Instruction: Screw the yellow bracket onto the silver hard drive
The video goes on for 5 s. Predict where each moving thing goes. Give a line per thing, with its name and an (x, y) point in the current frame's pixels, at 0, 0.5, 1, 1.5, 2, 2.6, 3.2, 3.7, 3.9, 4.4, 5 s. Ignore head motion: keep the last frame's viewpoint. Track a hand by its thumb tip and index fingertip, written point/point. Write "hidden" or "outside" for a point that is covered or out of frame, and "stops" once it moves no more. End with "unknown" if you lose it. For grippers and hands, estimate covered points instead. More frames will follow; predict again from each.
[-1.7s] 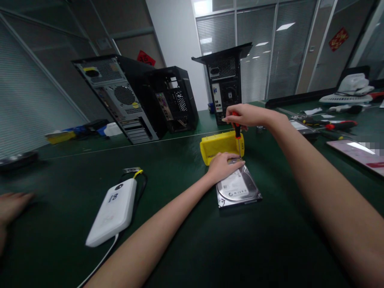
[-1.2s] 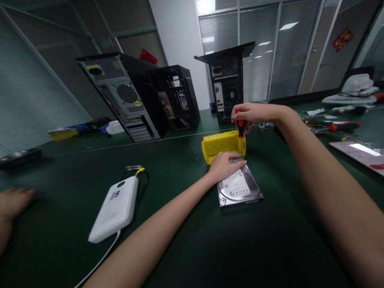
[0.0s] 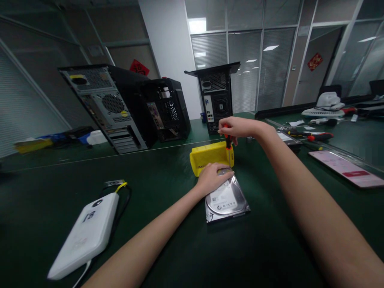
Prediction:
right hand: (218, 134)/(223, 134) (215, 132)/(218, 133) (218, 133)/(217, 132) (219, 134)/(217, 132) (221, 134)/(215, 133) (220, 133)/(215, 133) (212, 132)/(218, 135) (214, 137)/(217, 139) (218, 136)/(219, 137) (222, 133)/(224, 135) (221, 132)/(223, 134)

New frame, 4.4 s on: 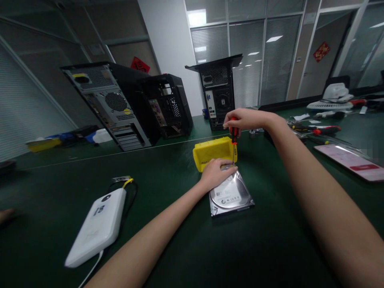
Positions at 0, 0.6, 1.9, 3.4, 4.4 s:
red and black screwdriver: (234, 138) (234, 136) (235, 137) (230, 137) (225, 139)
right hand: (225, 128)/(226, 130) (224, 127)/(226, 129) (225, 127)/(227, 130) (224, 131)/(219, 124) (215, 131)/(220, 132)

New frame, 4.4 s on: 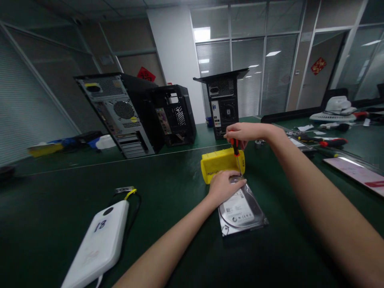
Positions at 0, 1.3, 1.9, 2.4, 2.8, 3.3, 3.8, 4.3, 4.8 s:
red and black screwdriver: (236, 150) (241, 151) (242, 150) (241, 151) (241, 152) (241, 151) (240, 151) (242, 149) (244, 150)
right hand: (226, 141)/(231, 142) (233, 138)/(232, 144) (231, 141)/(236, 144) (230, 136)/(235, 144) (230, 141)/(234, 146) (228, 143)/(234, 145) (228, 144)/(238, 146) (231, 141)/(240, 144) (232, 137)/(243, 147)

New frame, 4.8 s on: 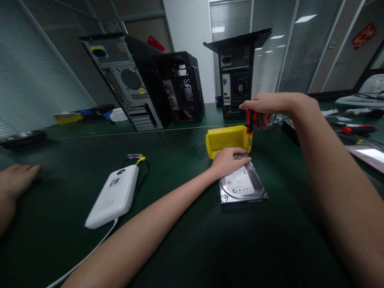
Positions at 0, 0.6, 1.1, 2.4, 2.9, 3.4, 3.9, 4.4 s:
left hand: (251, 159)/(248, 154) (251, 158)/(247, 153) (250, 157)/(246, 152) (249, 158)/(246, 153) (249, 159)/(246, 155) (221, 153)/(222, 151) (216, 157)/(213, 156) (219, 158)/(219, 149)
right hand: (238, 110)/(249, 123) (241, 114)/(244, 121) (243, 114)/(248, 118) (239, 115)/(244, 120) (234, 120)/(241, 122) (237, 120)/(242, 123) (241, 121)/(241, 125) (239, 122)/(241, 126)

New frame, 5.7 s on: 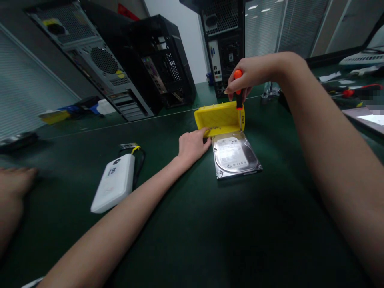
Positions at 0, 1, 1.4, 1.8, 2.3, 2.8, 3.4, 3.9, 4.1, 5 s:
left hand: (211, 138)/(209, 129) (212, 138)/(209, 127) (211, 138)/(210, 130) (209, 138)/(209, 134) (209, 136)/(207, 135) (209, 130)/(209, 131) (215, 126)/(213, 126) (204, 130)/(196, 125) (203, 134)/(198, 135) (203, 138)/(203, 138)

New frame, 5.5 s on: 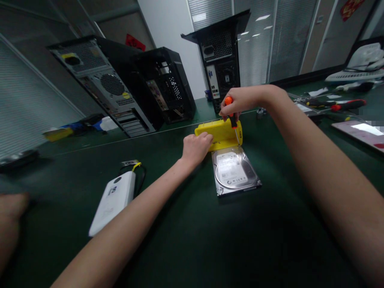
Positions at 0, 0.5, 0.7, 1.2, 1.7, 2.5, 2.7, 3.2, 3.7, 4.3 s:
red and black screwdriver: (233, 121) (233, 122) (234, 121) (241, 110) (243, 112) (242, 119) (244, 119) (239, 113) (238, 115) (235, 117)
silver hard drive: (233, 170) (233, 170) (235, 169) (238, 183) (237, 182) (238, 169) (237, 167) (234, 165) stops
left hand: (212, 140)/(211, 141) (214, 153)/(214, 153) (228, 162)/(215, 151) (231, 176)/(217, 156) (222, 175)/(224, 152) (251, 193)/(251, 156) (247, 194)/(253, 160) (221, 160)/(223, 149) (209, 151)/(208, 146) (210, 152)/(211, 146)
right hand: (223, 117)/(224, 120) (224, 118)/(225, 119) (222, 119)/(227, 119) (226, 101)/(232, 102) (229, 105)/(233, 105) (228, 113)/(233, 111) (229, 114)/(234, 113) (227, 106)/(233, 105) (225, 110)/(230, 108) (222, 112)/(225, 111)

